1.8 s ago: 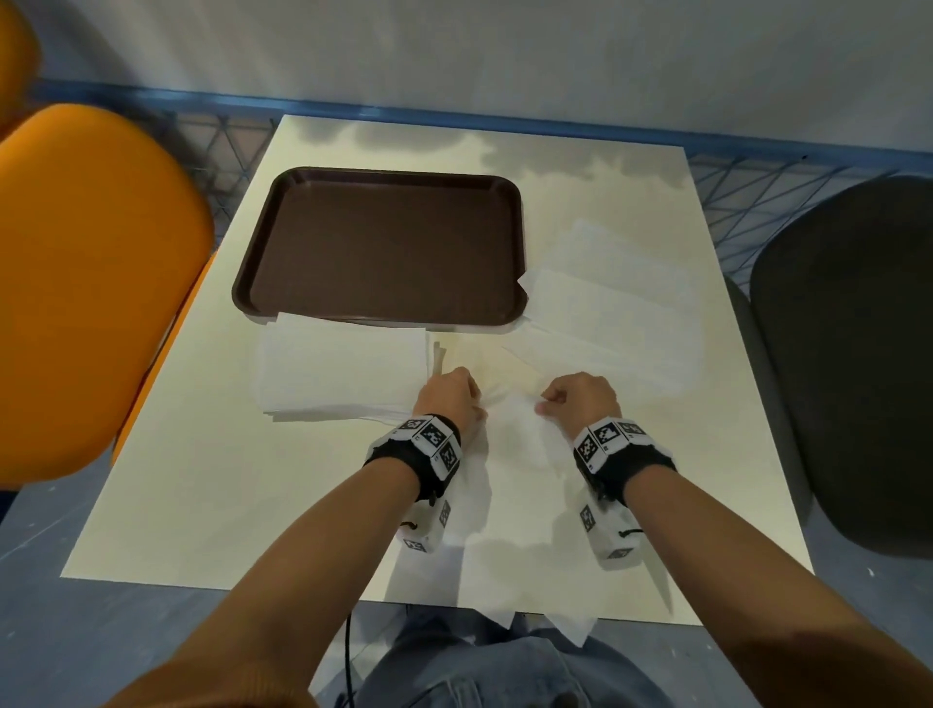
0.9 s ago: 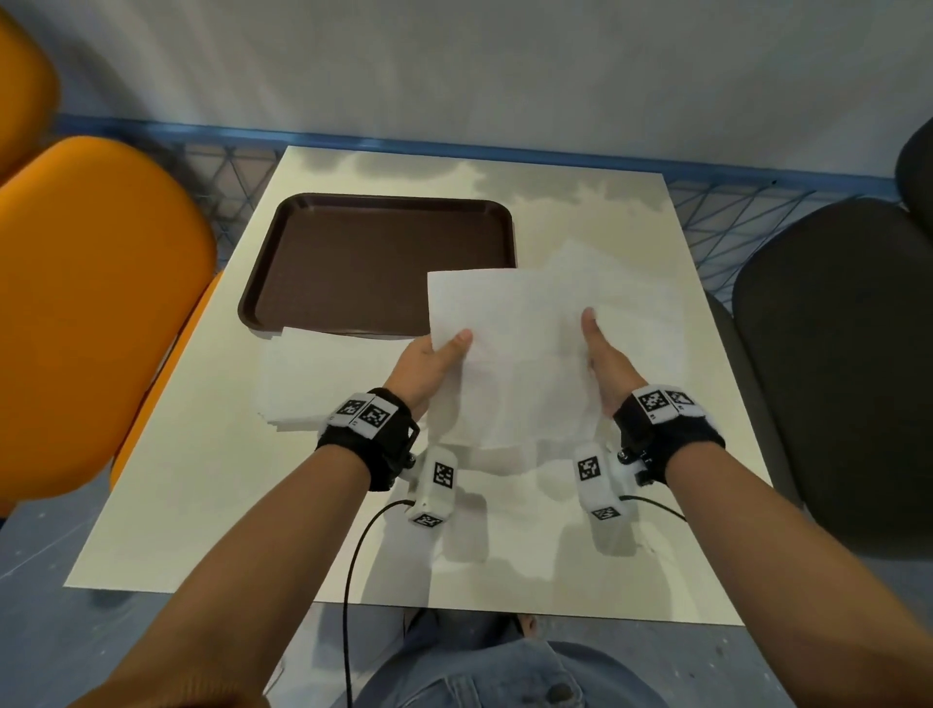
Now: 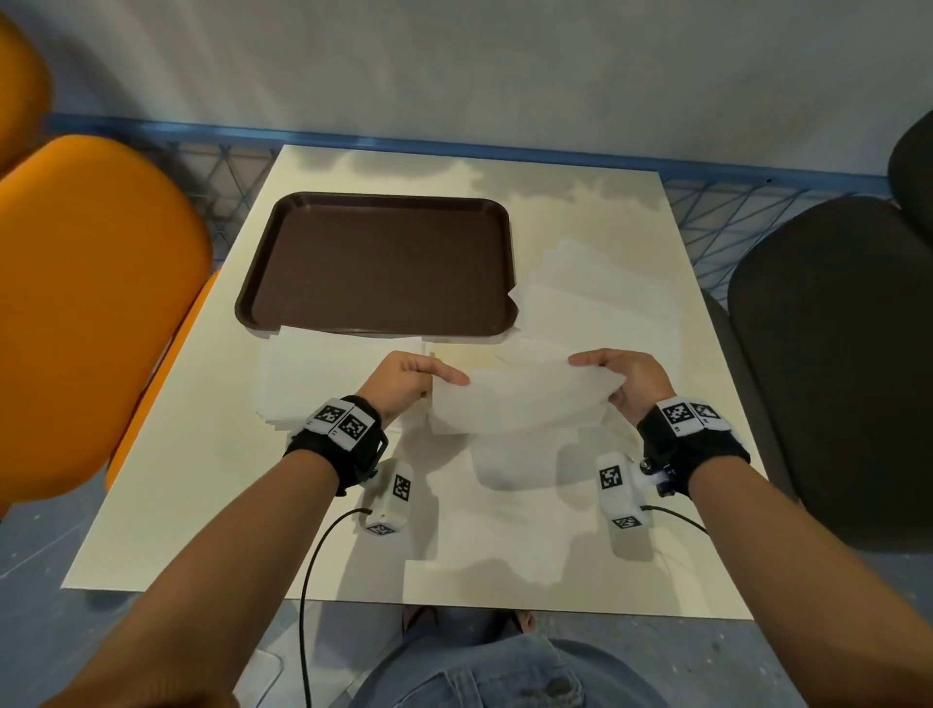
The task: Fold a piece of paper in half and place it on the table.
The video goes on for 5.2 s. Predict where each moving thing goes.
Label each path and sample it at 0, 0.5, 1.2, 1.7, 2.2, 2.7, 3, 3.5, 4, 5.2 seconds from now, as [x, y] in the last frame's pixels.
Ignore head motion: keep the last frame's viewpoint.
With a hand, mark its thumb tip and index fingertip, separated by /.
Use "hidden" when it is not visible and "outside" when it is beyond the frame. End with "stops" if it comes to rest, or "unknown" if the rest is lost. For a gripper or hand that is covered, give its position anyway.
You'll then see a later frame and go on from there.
white paper sheet: [522, 397] [533, 427] [508, 443] [403, 362] [348, 371] stops
white paper sheet: hidden hidden hidden hidden [482, 458] [526, 466] [533, 428] [531, 377] [535, 321] [538, 392]
left hand: [432, 389]/[466, 383] [469, 398]/[473, 382] [493, 437]/[489, 393] [365, 334]/[359, 348] [328, 364]/[288, 318] [510, 417]/[492, 417] [496, 389]/[475, 414] [504, 335]/[507, 348] [496, 349]/[485, 345] [481, 362]/[489, 363]
right hand: [588, 375]/[571, 366] [579, 403]/[573, 390] [519, 435]/[527, 411] [505, 385]/[518, 359] [521, 414]/[532, 403] [527, 409]/[528, 394] [545, 392]/[553, 378] [538, 299]/[536, 299] [576, 262]/[573, 265] [592, 339]/[581, 348]

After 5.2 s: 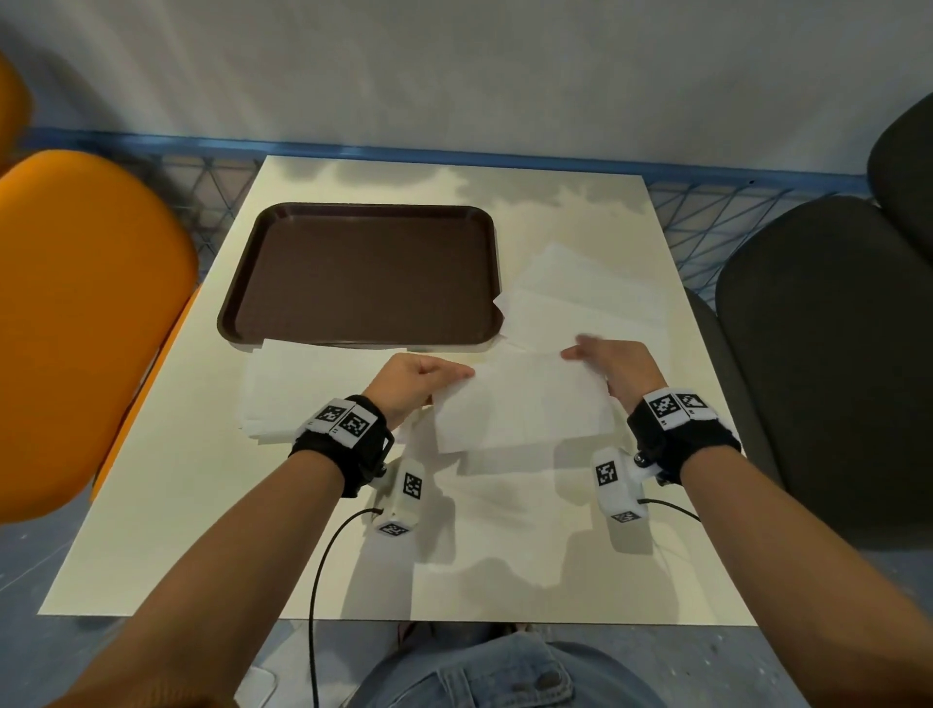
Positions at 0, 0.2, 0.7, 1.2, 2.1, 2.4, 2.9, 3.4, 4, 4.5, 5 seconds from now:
white paper sheet: [522, 401] [531, 437] [507, 446] [498, 447] [345, 357] [336, 375] [329, 387] stops
white paper sheet: hidden hidden hidden hidden hidden [457, 459] [457, 459] [457, 459] [492, 473] [506, 396] [495, 360]
left hand: [464, 372]/[473, 373] [469, 412]/[476, 394] [489, 442]/[478, 412] [469, 443]/[481, 401] [308, 328]/[312, 329] [290, 350]/[293, 353] [312, 359]/[293, 326] [465, 451]/[462, 409] [472, 398]/[467, 403] [473, 381]/[467, 382] [452, 373]/[450, 356]
right hand: [576, 347]/[565, 356] [564, 406]/[559, 395] [523, 431]/[517, 403] [523, 441]/[530, 411] [482, 400]/[492, 376] [492, 418]/[500, 396] [478, 429]/[480, 408] [511, 434]/[519, 424] [503, 448]/[509, 392] [507, 335]/[517, 333] [549, 348]/[547, 340]

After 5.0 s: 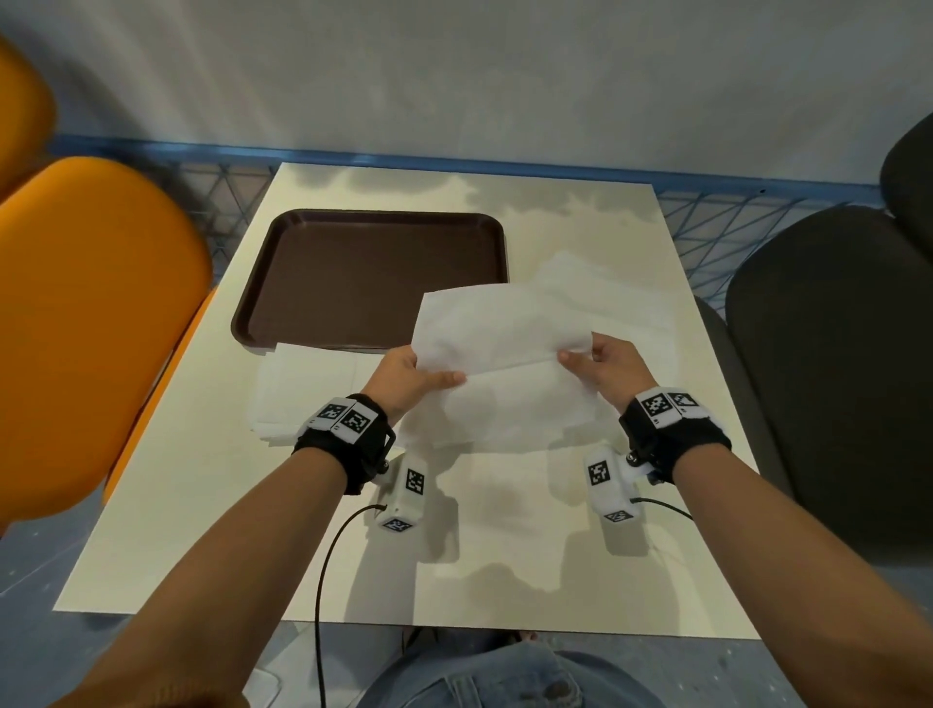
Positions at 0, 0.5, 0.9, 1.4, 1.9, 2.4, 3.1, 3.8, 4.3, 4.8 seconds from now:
white paper sheet: [506, 366] [535, 425] [547, 431] [530, 455] [513, 463] [438, 392] [346, 390] stops
white paper sheet: hidden hidden hidden hidden hidden hidden [470, 408] [542, 361] [532, 380] [546, 440]
left hand: [461, 378]/[459, 362] [442, 425]/[478, 419] [488, 409]/[498, 398] [505, 450]/[509, 412] [491, 445]/[490, 412] [397, 353]/[388, 374] [322, 383]/[279, 340] [491, 343]/[463, 316] [483, 372]/[485, 355] [483, 411]/[483, 403]
right hand: [558, 355]/[556, 347] [607, 398]/[573, 381] [579, 382]/[573, 370] [546, 437]/[538, 400] [513, 444]/[523, 424] [495, 373]/[498, 363] [506, 377]/[516, 365] [601, 304]/[609, 294] [574, 357]/[574, 345] [586, 411]/[580, 403]

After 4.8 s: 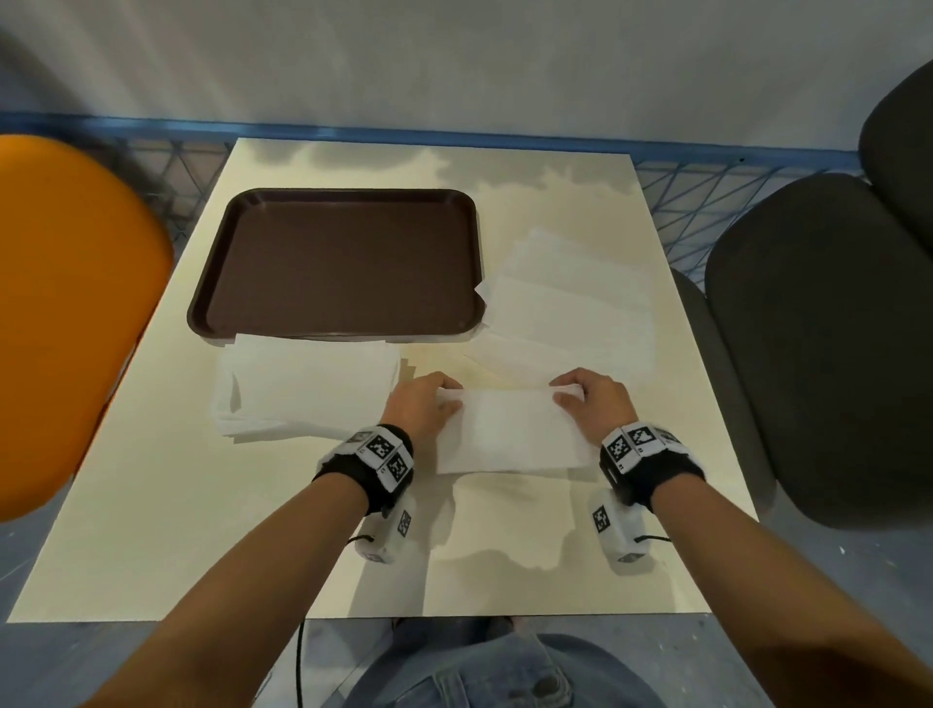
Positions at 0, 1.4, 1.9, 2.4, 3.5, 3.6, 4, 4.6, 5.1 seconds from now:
white paper sheet: [513, 429] [328, 367] [302, 385] stops
white paper sheet: hidden hidden [504, 406] [487, 429] [459, 381] [457, 377] [471, 378] [512, 420] [499, 432]
loose pile of white paper sheets: [566, 309] [561, 307] [518, 383] [541, 366] stops
left hand: [456, 397]/[455, 389] [292, 363]/[287, 378] [333, 370]/[280, 319] [457, 407]/[441, 380] [444, 346]/[456, 347] [443, 339]/[454, 345] [444, 354]/[453, 343] [475, 360]/[471, 365] [495, 430]/[491, 388]
right hand: [560, 393]/[555, 385] [514, 350]/[528, 327] [465, 424]/[485, 399] [486, 430]/[494, 403] [533, 324]/[538, 335] [523, 323]/[515, 341] [490, 341]/[503, 366] [536, 379]/[537, 380] [499, 434]/[494, 393]

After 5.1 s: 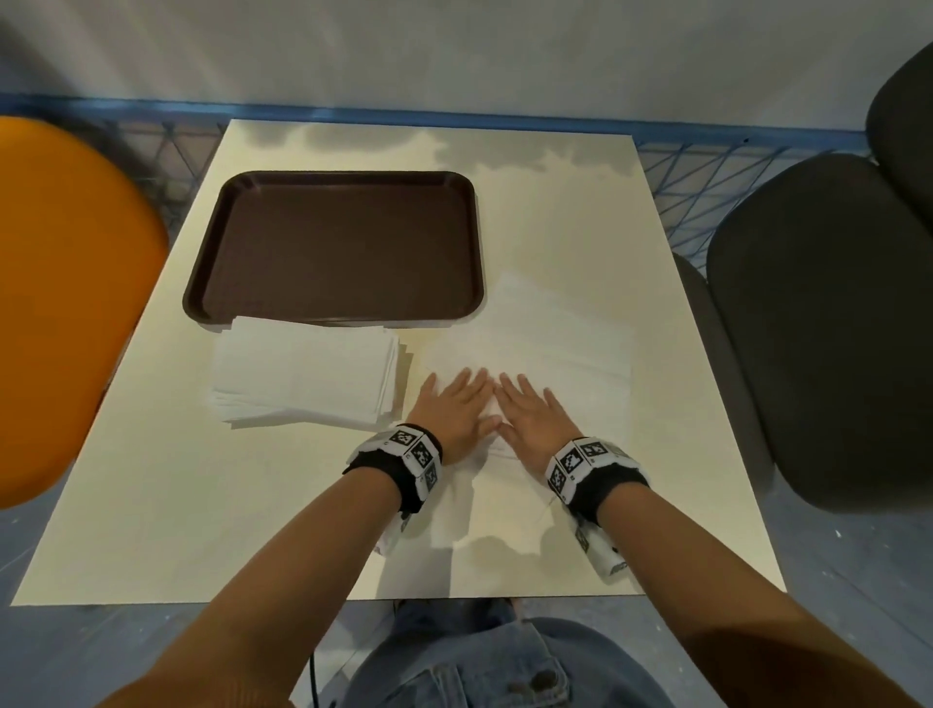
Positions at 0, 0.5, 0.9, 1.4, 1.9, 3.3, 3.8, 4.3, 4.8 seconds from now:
white paper sheet: [499, 416] [485, 399] [375, 342] [301, 365] stops
white paper sheet: hidden hidden [500, 396] [478, 384] [486, 369] [501, 347] [511, 389] [512, 408] [497, 404]
left hand: [495, 415]/[491, 374] [470, 368]/[436, 338] [336, 313]/[330, 330] [301, 331]/[240, 299] [467, 317]/[475, 328] [437, 336]/[442, 334] [431, 351]/[453, 360] [477, 391]/[473, 352] [480, 375]/[461, 342]
right hand: [498, 419]/[493, 379] [492, 379]/[507, 375] [513, 351]/[477, 328] [484, 339]/[478, 339] [469, 280]/[464, 270] [556, 326]/[554, 301] [613, 360]/[556, 337] [539, 393]/[536, 369] [510, 378]/[518, 371]

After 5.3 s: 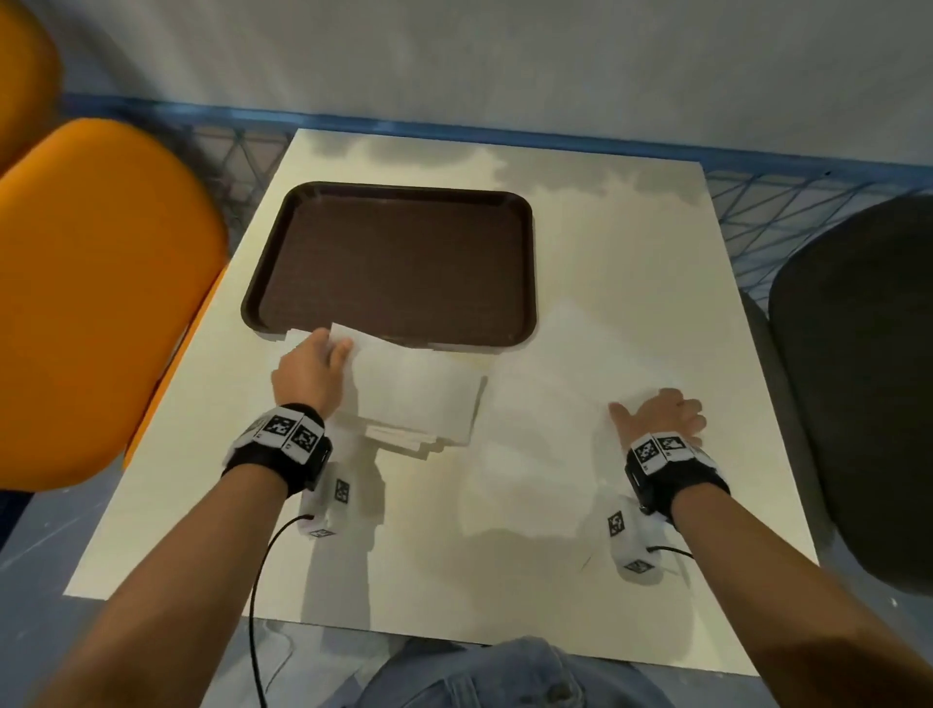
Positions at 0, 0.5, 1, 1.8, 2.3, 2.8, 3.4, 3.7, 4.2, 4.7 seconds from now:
white paper sheet: [408, 384] [368, 405] [368, 405] [368, 405] [368, 405] [368, 405] [368, 405] [368, 405] [368, 405] hidden
white paper sheet: [576, 409] [583, 403] [601, 422] [582, 401] [603, 329] [599, 421] [572, 458] [554, 457] [549, 444] [393, 382]
left hand: [345, 336]/[335, 355] [396, 344]/[362, 295] [541, 416]/[528, 382] [590, 369]/[563, 357] [542, 340]/[532, 325] [523, 394]/[548, 387] [526, 409]/[525, 402] [547, 458]/[545, 413] [537, 424]/[515, 400] [360, 348]/[345, 356]
right hand: [612, 405]/[666, 402] [641, 396]/[680, 388] [677, 414]/[671, 426] [586, 354]/[600, 331] [672, 305]/[665, 302] [670, 397]/[644, 377] [657, 442]/[616, 427] [569, 448]/[561, 411] [558, 425]/[569, 412] [624, 427]/[683, 413]

